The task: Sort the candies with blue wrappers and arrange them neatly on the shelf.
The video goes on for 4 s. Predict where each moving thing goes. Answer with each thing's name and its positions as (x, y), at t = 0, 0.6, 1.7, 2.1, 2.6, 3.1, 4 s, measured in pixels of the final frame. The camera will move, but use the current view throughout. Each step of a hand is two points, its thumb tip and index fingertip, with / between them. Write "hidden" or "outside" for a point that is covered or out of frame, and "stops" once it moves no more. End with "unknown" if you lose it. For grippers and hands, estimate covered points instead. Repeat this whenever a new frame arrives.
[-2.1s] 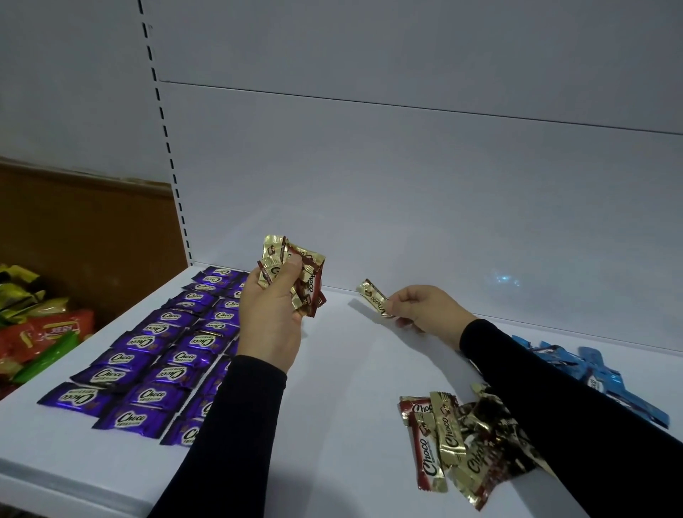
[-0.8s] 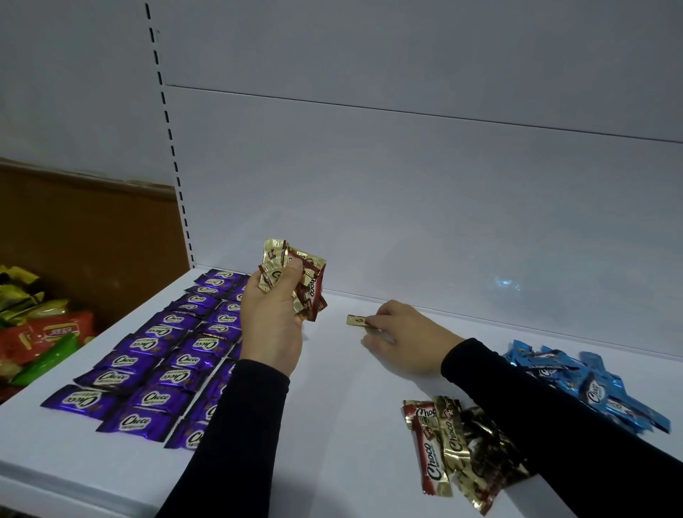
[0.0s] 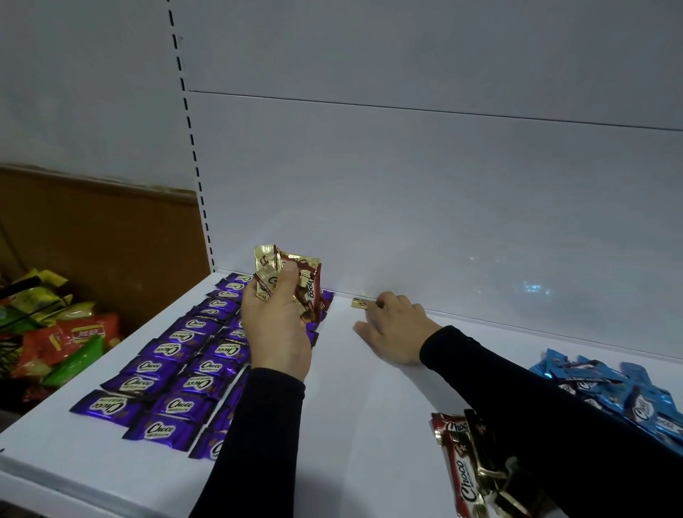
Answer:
bunch of gold-wrapped candies: (288, 281) (307, 285) (309, 295) (308, 294) (305, 295) (307, 295) (326, 296)
gold and red Choco candy: hidden hidden (365, 332) (363, 329) (355, 312) (358, 311) hidden
left hand: (287, 261)/(274, 264) (311, 268)/(305, 266) (316, 280)/(312, 278) (314, 278)/(310, 277) (312, 276)/(307, 278) (313, 276)/(308, 279) (338, 300)/(336, 289)
right hand: (359, 322)/(372, 317) (357, 312)/(367, 305) (371, 329)/(383, 345) (361, 348)/(376, 358) (347, 334)/(363, 332) (350, 331)/(365, 328) (372, 287)/(367, 305)

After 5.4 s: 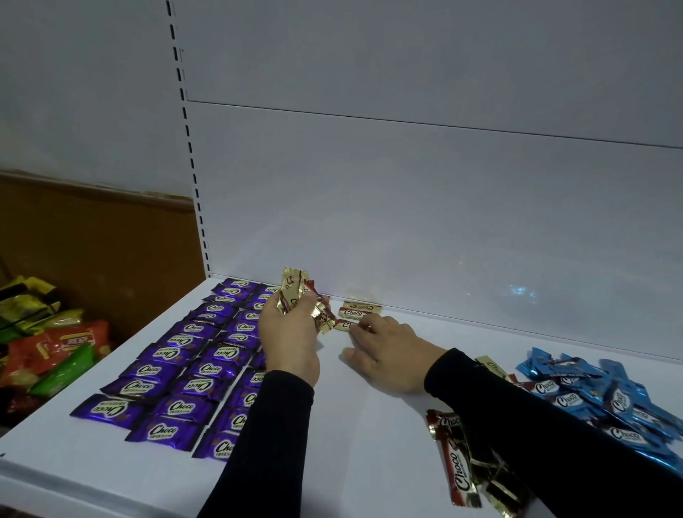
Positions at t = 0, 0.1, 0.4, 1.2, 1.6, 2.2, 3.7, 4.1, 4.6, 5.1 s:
bunch of gold-wrapped candies: (304, 297) (304, 297) (305, 297) (329, 302) (292, 291) (291, 292) (292, 291) (292, 292) (343, 301) (294, 307)
gold and red Choco candy: hidden hidden hidden (350, 327) (364, 325) (358, 348) (346, 335) stops
left hand: (309, 290)/(303, 282) (310, 291)/(304, 282) (311, 291)/(306, 280) (343, 306)/(344, 295) (304, 289)/(295, 283) (300, 287)/(288, 281) (300, 285)/(286, 280) (302, 286)/(289, 280) (355, 304)/(353, 293) (311, 316)/(309, 306)
right hand: (345, 351)/(361, 349) (343, 348)/(360, 346) (343, 347)/(359, 344) (347, 325)/(348, 311) (365, 320)/(360, 316) (364, 350)/(362, 348) (339, 366)/(357, 360) (340, 362)/(359, 359) (380, 294)/(367, 318) (378, 322)/(371, 339)

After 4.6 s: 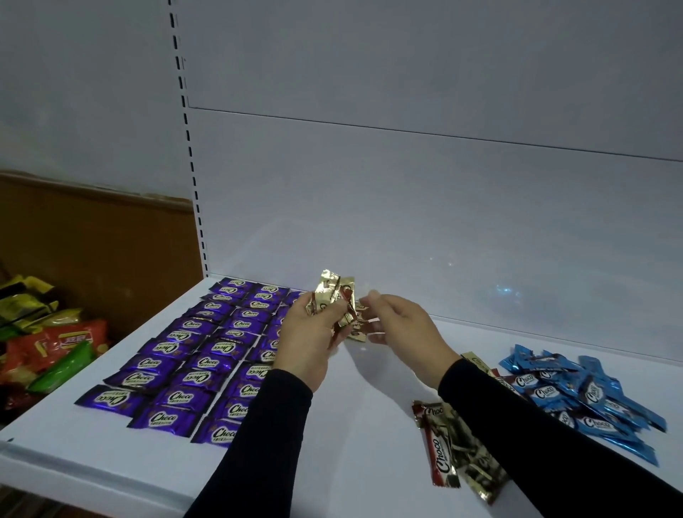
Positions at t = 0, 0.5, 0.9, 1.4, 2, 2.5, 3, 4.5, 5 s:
bunch of gold-wrapped candies: (335, 298) (288, 303) (269, 269) (264, 270) (264, 271) (265, 271) (264, 271) (298, 288) (316, 315)
gold and red Choco candy: hidden (366, 323) (345, 361) (335, 349) (328, 340) (328, 341) (326, 339) (332, 342) (332, 342)
left hand: (346, 301)/(344, 291) (304, 312)/(302, 303) (281, 273)/(275, 261) (276, 272)/(269, 261) (277, 273)/(268, 260) (276, 274)/(271, 262) (276, 274)/(272, 262) (313, 301)/(312, 286) (335, 328)/(342, 325)
right hand: (370, 292)/(358, 314) (368, 318)/(361, 334) (352, 361)/(356, 375) (328, 375)/(342, 371) (320, 364)/(334, 359) (325, 357)/(335, 357) (312, 354)/(330, 349) (338, 299)/(328, 312) (344, 325)/(347, 341)

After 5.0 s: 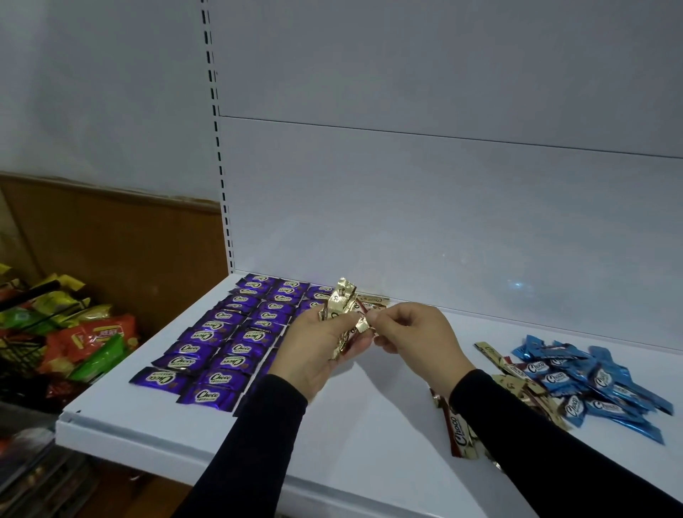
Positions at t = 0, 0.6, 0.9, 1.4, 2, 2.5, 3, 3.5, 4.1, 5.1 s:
bunch of gold-wrapped candies: (341, 304) (323, 291) (325, 295) (273, 277) (268, 277) (267, 278) (271, 278) (287, 264) (281, 267) (284, 269)
gold and red Choco candy: (361, 316) (358, 322) (362, 323) (362, 354) (350, 348) (349, 342) (349, 342) (358, 346) stops
left hand: (359, 317)/(366, 313) (343, 305)/(344, 297) (344, 308)/(343, 298) (286, 279)/(277, 269) (279, 278)/(273, 267) (280, 279)/(276, 270) (285, 280)/(278, 270) (298, 266)/(295, 257) (294, 269)/(289, 259) (294, 272)/(288, 262)
right hand: (368, 314)/(371, 328) (369, 328)/(373, 339) (354, 332)/(361, 312) (358, 355)/(362, 351) (341, 372)/(353, 370) (339, 364)/(349, 359) (343, 352)/(350, 348) (384, 291)/(384, 290) (378, 292)/(380, 298) (385, 285)/(378, 292)

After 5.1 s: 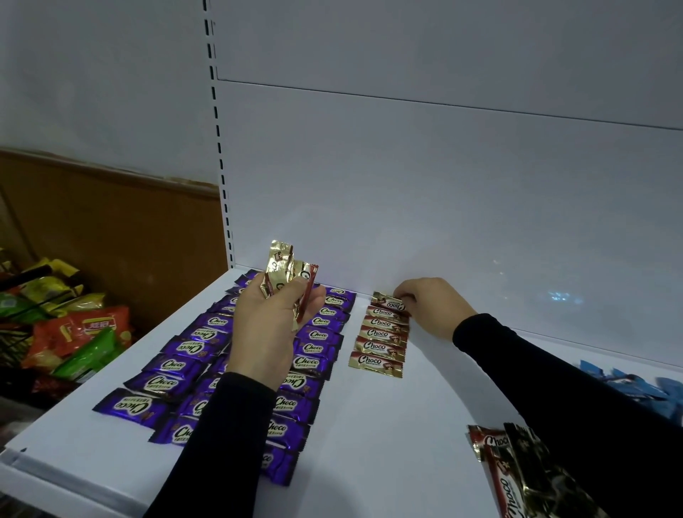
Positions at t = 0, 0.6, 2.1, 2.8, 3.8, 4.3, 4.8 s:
bunch of gold-wrapped candies: (289, 272) (289, 273) (302, 277) (307, 278) stops
gold and red Choco candy: (390, 302) (389, 303) (446, 347) (433, 312) (386, 305) stops
left hand: (302, 276)/(295, 263) (303, 277)/(294, 263) (314, 280)/(309, 265) (319, 284)/(314, 270) stops
right hand: (408, 290)/(398, 298) (406, 299)/(403, 313) (454, 347)/(435, 337) (433, 307)/(436, 309) (391, 305)/(393, 318) (388, 312)/(392, 325) (379, 307)/(380, 319)

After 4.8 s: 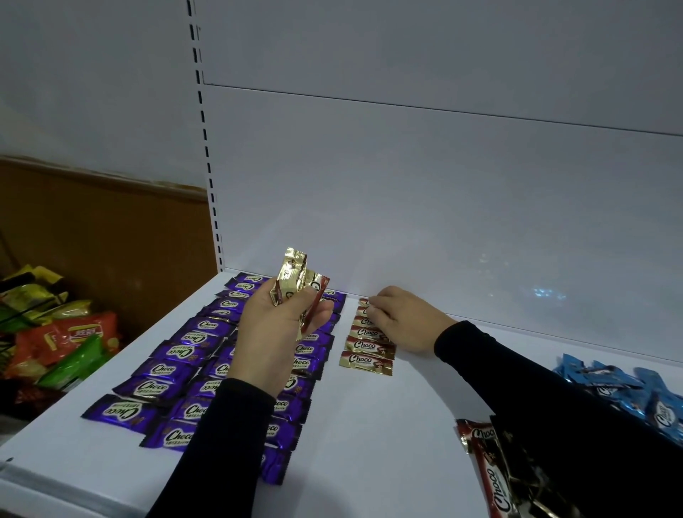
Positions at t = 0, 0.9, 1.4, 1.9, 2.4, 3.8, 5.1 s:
bunch of gold-wrapped candies: (300, 280) (304, 284) (352, 315) (342, 337) (243, 306) (265, 313) (207, 323)
gold and red Choco candy: hidden hidden (374, 344) (377, 376) (364, 401) (356, 383) (363, 385)
left hand: (311, 285)/(305, 271) (315, 292)/(312, 279) (376, 333)/(382, 320) (366, 364)/(370, 345) (269, 314)/(267, 300) (283, 321)/(285, 308) (224, 324)/(229, 307)
right hand: (369, 307)/(370, 319) (386, 280)/(389, 306) (376, 326)/(373, 323) (385, 374)/(386, 359) (378, 386)/(387, 392) (361, 401)/(352, 374) (382, 405)/(378, 396)

